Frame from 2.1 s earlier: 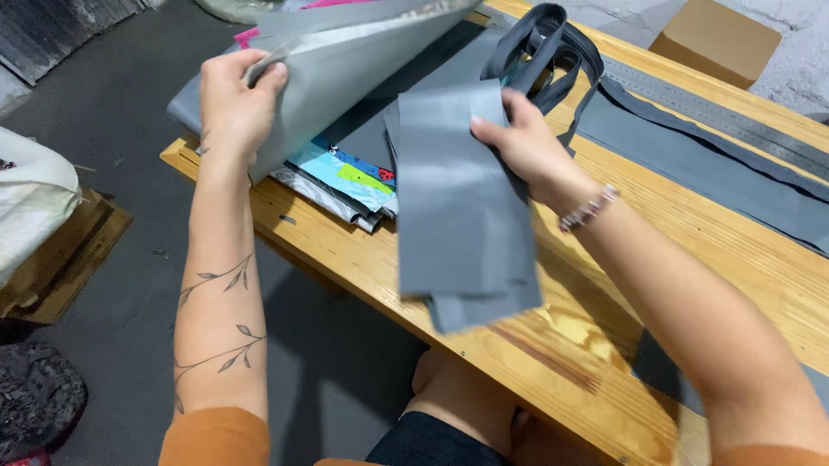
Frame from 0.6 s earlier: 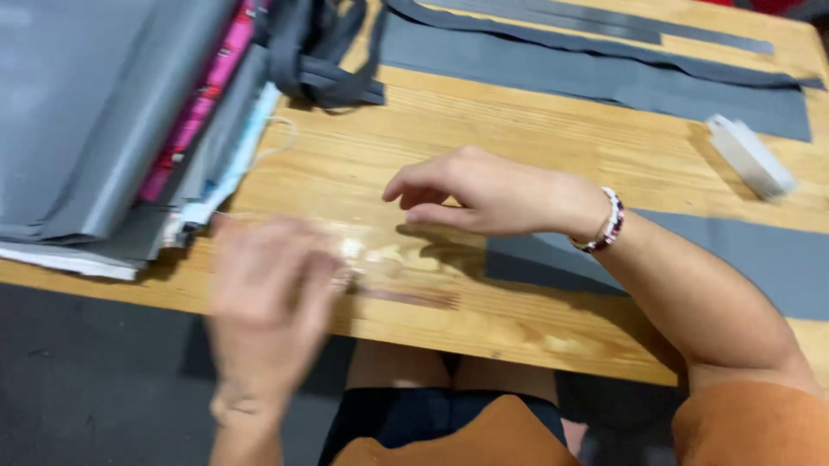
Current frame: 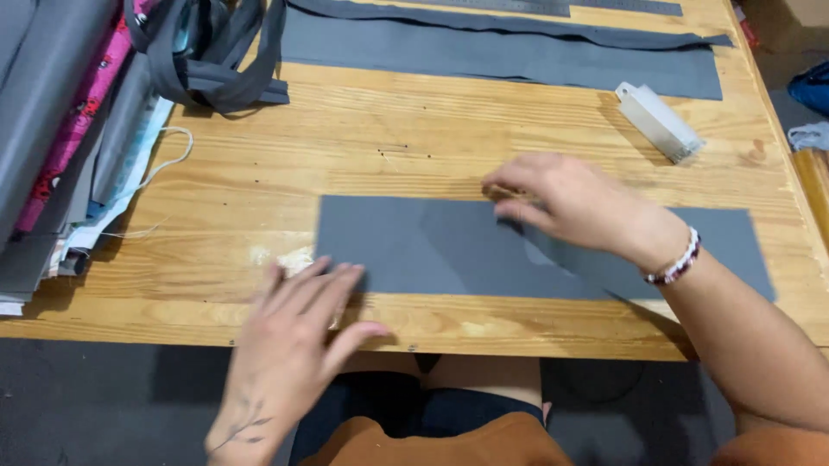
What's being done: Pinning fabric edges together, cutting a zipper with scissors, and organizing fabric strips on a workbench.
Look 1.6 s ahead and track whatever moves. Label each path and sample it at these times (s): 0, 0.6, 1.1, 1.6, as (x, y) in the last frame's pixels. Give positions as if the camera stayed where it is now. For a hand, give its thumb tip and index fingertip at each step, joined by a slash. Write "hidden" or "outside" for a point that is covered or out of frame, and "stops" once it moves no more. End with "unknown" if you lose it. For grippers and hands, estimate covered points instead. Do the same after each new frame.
long dark grey zipper tape: (214, 58) (214, 58) (143, 30) (189, 104)
left hand: (387, 338)/(360, 270) (254, 121)/(253, 81) outside (315, 233)/(301, 235)
right hand: (495, 214)/(482, 189) (384, 228)/(376, 208) (334, 188)/(337, 179) (410, 227)/(403, 211)

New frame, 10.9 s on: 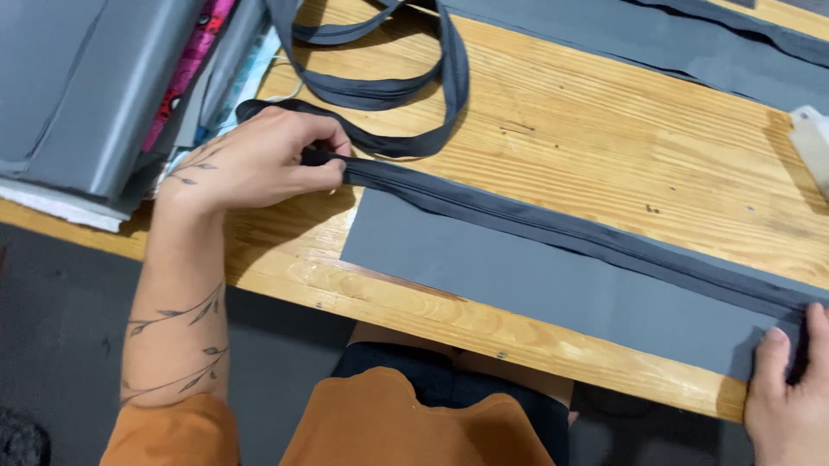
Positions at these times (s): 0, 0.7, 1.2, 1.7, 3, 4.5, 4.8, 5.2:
long dark grey zipper tape: (369, 97) hidden hidden (543, 132) (428, 90) (468, 96) (476, 96) (475, 98)
metal scissors: hidden outside outside outside (533, 367) (530, 367) (525, 362) (522, 363)
right hand: (778, 333)/(818, 309) outside outside outside (490, 440)/(543, 429) (515, 464)/(523, 419) (491, 441)/(528, 421) (500, 453)/(521, 413)

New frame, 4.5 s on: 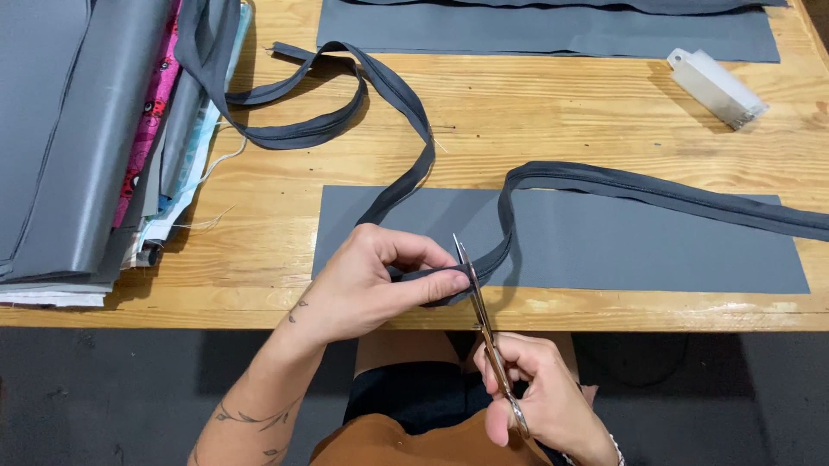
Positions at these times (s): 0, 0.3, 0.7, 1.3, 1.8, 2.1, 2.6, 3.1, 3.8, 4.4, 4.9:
long grey fabric strip: (563, 241) (563, 241) (563, 241) (563, 241) (563, 241) (563, 241) (563, 241) (563, 241) (563, 241) (546, 239) (548, 271)
long dark grey zipper tape: (330, 116) (333, 115) (335, 115) (337, 117) (338, 124) (326, 105) (188, 18) (176, 33) (258, 125) stops
cut piece of dark grey zipper: hidden hidden hidden (609, 173) (609, 173) (609, 173) (609, 173) (609, 173) (607, 166) (565, 198) (552, 225)
metal scissors: (487, 334) (485, 333) (483, 335) (489, 330) (689, 153) (652, 124) (662, 89) (649, 104) stops
left hand: (465, 281)/(462, 289) (460, 275)/(455, 285) (463, 292)/(456, 303) (456, 281)/(456, 284) (343, 158)/(295, 112) (354, 180)/(323, 119) outside outside (475, 227)/(450, 180) (357, 250)/(398, 205) (407, 310)/(404, 250)
right hand: (493, 423)/(503, 388) (472, 413)/(508, 389) (481, 420)/(501, 384) (473, 407)/(504, 385) (640, 215)/(701, 237) (675, 175)/(692, 185) (652, 134)/(693, 135) (664, 144)/(679, 131) (600, 184)/(591, 138) (610, 222)/(586, 195) (616, 252)/(606, 215)

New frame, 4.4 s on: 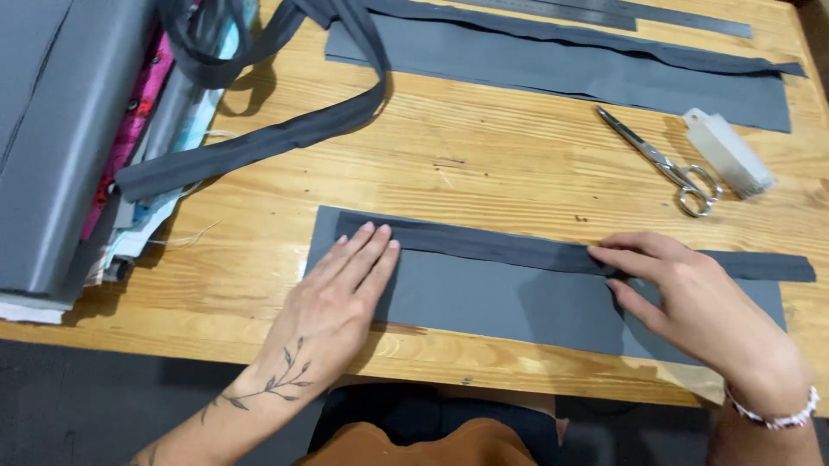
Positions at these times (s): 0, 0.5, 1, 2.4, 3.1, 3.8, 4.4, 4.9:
long grey fabric strip: (544, 291) (539, 324) (503, 316) (458, 321) stops
cut piece of dark grey zipper: (570, 256) (552, 280) (495, 274) (441, 246) stops
straight sewing pin: (449, 163) (449, 163) (449, 163) (367, 264) (368, 274) stops
left hand: (347, 287)/(396, 245) (395, 362)/(398, 298) (418, 362)/(380, 293) (393, 364)/(349, 280) (391, 350)/(350, 278) (399, 350)/(348, 279) (399, 354)/(345, 283) (406, 367)/(335, 278)
right hand: (612, 284)/(590, 251) (612, 311)/(607, 271) (527, 243)/(523, 215) (377, 262)/(369, 251) (381, 280)/(385, 273) (386, 282)/(388, 281) (377, 280)/(401, 265) (379, 279)/(406, 269)

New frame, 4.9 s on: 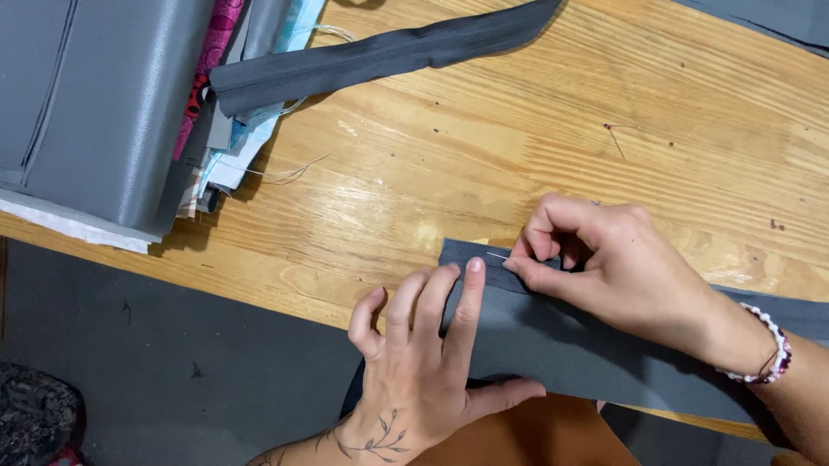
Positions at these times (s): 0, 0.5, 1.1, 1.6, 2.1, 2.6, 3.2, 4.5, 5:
long grey fabric strip: (641, 356) (641, 356) (641, 356) (641, 356) (641, 356) (652, 375) (663, 379) (658, 384) (671, 380)
cut piece of dark grey zipper: (725, 300) (725, 300) (725, 300) (725, 300) (725, 300) (707, 312) (738, 307) (747, 319) (779, 329)
straight sewing pin: (499, 256) (503, 256) (502, 257) (500, 256) (497, 255) (501, 279) (515, 289) hidden hidden
left hand: (550, 388)/(474, 263) (546, 377)/(475, 262) (544, 377)/(477, 263) (544, 375)/(480, 263) (546, 374)/(481, 264) (486, 307)/(456, 290) (478, 283)/(495, 246) (478, 280)/(481, 257) (477, 280)/(486, 255)
right hand: (515, 266)/(559, 264) (520, 268)/(564, 262) (518, 270)/(565, 263) (516, 266)/(564, 261) (505, 260)/(564, 256) (508, 280)/(590, 282) (515, 290)/(619, 298) (519, 305)/(616, 309) (533, 323)/(585, 271)

